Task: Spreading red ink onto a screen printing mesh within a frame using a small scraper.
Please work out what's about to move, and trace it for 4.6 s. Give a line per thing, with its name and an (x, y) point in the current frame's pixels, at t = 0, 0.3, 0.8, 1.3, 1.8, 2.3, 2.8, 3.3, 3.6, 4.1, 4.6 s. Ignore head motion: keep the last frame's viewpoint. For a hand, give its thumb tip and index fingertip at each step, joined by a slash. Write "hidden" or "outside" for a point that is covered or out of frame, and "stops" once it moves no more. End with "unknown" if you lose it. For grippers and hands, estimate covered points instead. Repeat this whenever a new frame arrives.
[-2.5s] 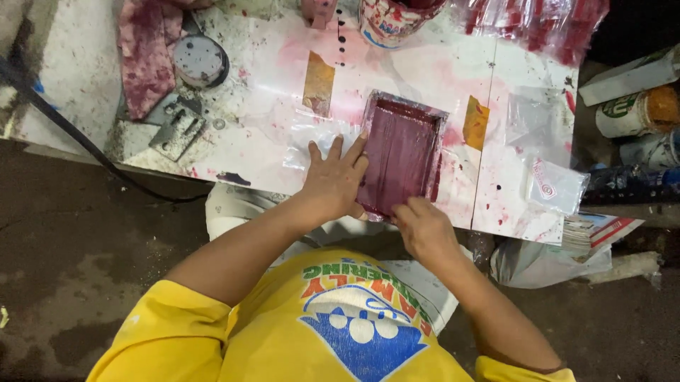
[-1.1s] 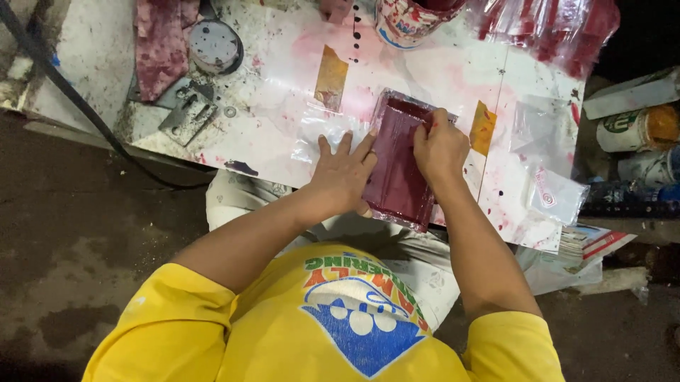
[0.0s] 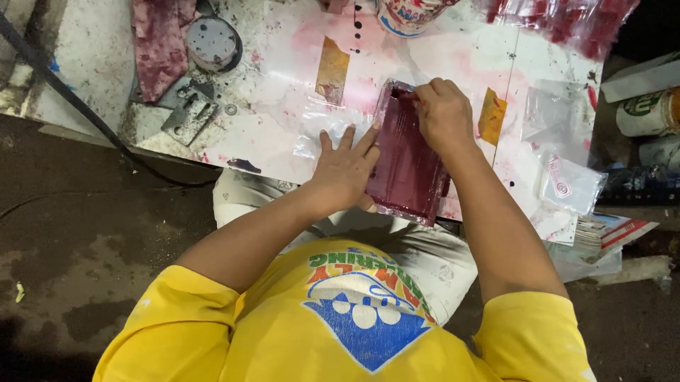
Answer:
small orange scraper: (419, 101) (395, 167) (407, 179) (436, 110) (433, 111) (436, 103) (407, 185) (406, 202) (447, 138) (435, 114) (435, 113)
right hand: (420, 99)/(418, 96) (402, 161)/(407, 166) (413, 170)/(414, 169) (428, 117)/(436, 110) (430, 119)/(435, 111) (436, 108)/(439, 100) (410, 187)/(415, 194) (404, 201)/(413, 208) (439, 136)/(437, 134) (430, 115)/(438, 109) (430, 118)/(435, 113)

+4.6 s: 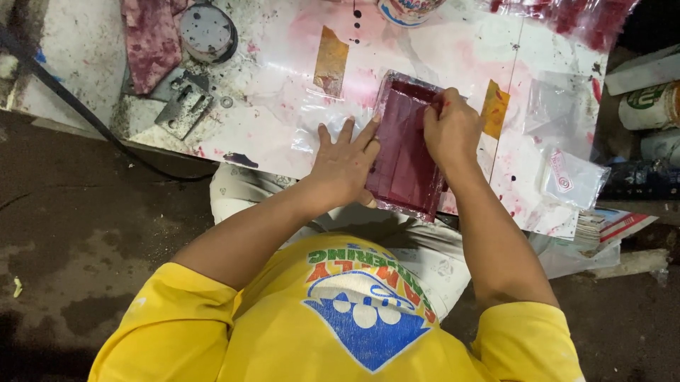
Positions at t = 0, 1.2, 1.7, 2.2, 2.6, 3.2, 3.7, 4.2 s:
small orange scraper: (436, 105) (422, 99) (406, 193) (431, 110) (436, 107) (419, 136) (410, 202) (433, 161)
right hand: (431, 110)/(436, 106) (424, 100)/(429, 103) (404, 195)/(409, 194) (441, 104)/(447, 93) (432, 109)/(439, 103) (419, 134)/(422, 132) (407, 206)/(408, 203) (424, 166)/(424, 161)

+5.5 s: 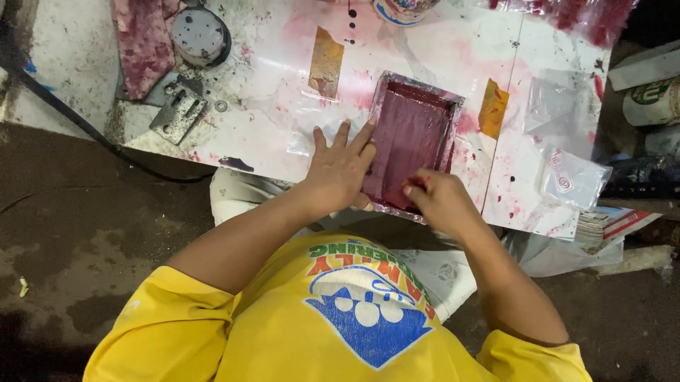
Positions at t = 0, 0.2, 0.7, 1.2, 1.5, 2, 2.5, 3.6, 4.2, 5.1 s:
small orange scraper: (409, 187) (417, 166) (436, 105) (434, 107) (432, 99) (423, 100) (398, 202) (399, 203) stops
left hand: (364, 205)/(370, 149) (366, 208)/(370, 150) (365, 208)/(369, 151) (365, 207)/(370, 150) (365, 207)/(369, 150) (364, 205)/(370, 148) (367, 204)/(370, 147) (367, 207)/(370, 146) (385, 195)/(369, 144) (353, 156)/(328, 113)
right hand: (405, 194)/(414, 193) (420, 160)/(419, 151) (427, 113)/(437, 105) (425, 116)/(434, 109) (432, 105)/(432, 92) (425, 101)/(425, 97) (401, 202)/(399, 201) (396, 209)/(395, 201) (508, 187)/(507, 172) (510, 187)/(509, 158)

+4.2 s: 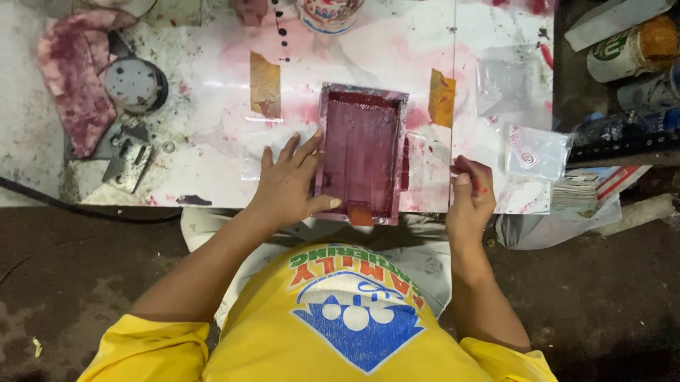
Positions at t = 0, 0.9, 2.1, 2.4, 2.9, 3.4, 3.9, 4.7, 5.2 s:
left hand: (342, 205)/(321, 156) (303, 172)/(271, 135) (316, 180)/(299, 154) (328, 172)/(311, 155) (334, 173)/(313, 168) (331, 170)/(316, 168) (329, 167)/(315, 171) (327, 166)/(314, 172) (322, 164)/(312, 171)
right hand: (463, 174)/(461, 159) (464, 175)/(462, 144) (464, 183)/(468, 123) (461, 172)/(462, 118) (455, 168)/(458, 120) (450, 161)/(456, 118) stops

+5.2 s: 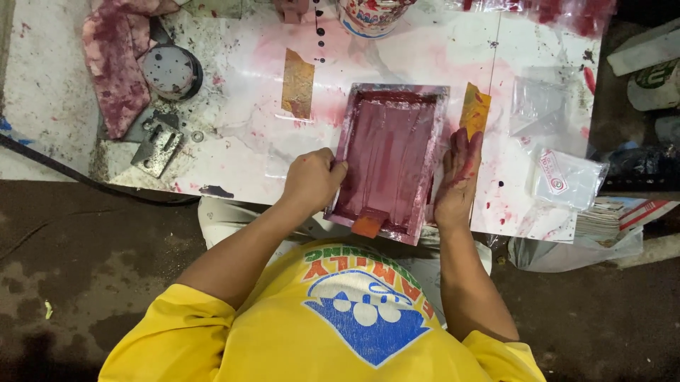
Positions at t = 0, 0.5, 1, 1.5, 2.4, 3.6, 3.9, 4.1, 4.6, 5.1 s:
red-inked screen printing frame: (390, 161) (332, 145) (326, 148) (341, 158) (332, 147) (307, 134) (257, 142) (241, 148) (257, 152) (322, 150)
left hand: (344, 168)/(333, 174) (290, 159)/(278, 165) (285, 161)/(271, 171) (294, 165)/(280, 174) (287, 160)/(277, 163) (262, 154)/(251, 159) (213, 167)/(202, 172) (198, 175)/(188, 182) (215, 177)/(205, 184) (279, 163)/(268, 168)
right hand: (471, 182)/(482, 135) (457, 183)/(503, 151) (201, 307)/(189, 276) (449, 235)/(490, 176) (470, 212)/(481, 155) (446, 231)/(444, 164) (406, 189)/(395, 127) (380, 187)/(373, 126) (376, 200)/(373, 134) (523, 213)/(528, 166)

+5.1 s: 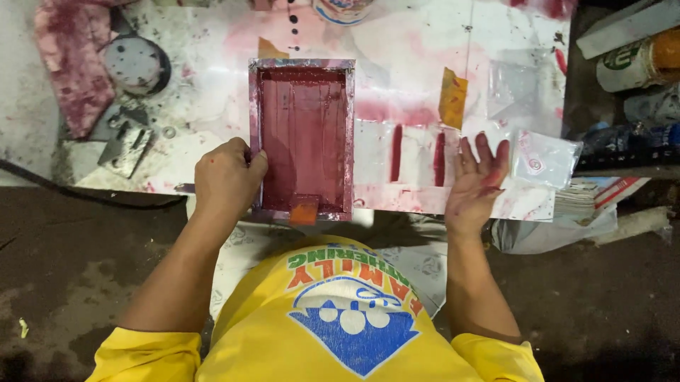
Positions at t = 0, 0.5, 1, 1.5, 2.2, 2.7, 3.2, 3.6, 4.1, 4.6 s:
red-inked screen printing frame: (303, 140) (327, 137) (344, 140) (359, 141) stops
left hand: (259, 156)/(248, 161) (287, 151)/(273, 156) (302, 153)/(288, 154) (313, 153)/(305, 153) (325, 152)/(312, 153) stops
right hand: (508, 191)/(510, 145) (504, 197)/(508, 149) (522, 201)/(524, 156) (412, 210)/(409, 193) (396, 211)/(400, 198) (394, 212)/(400, 199) stops

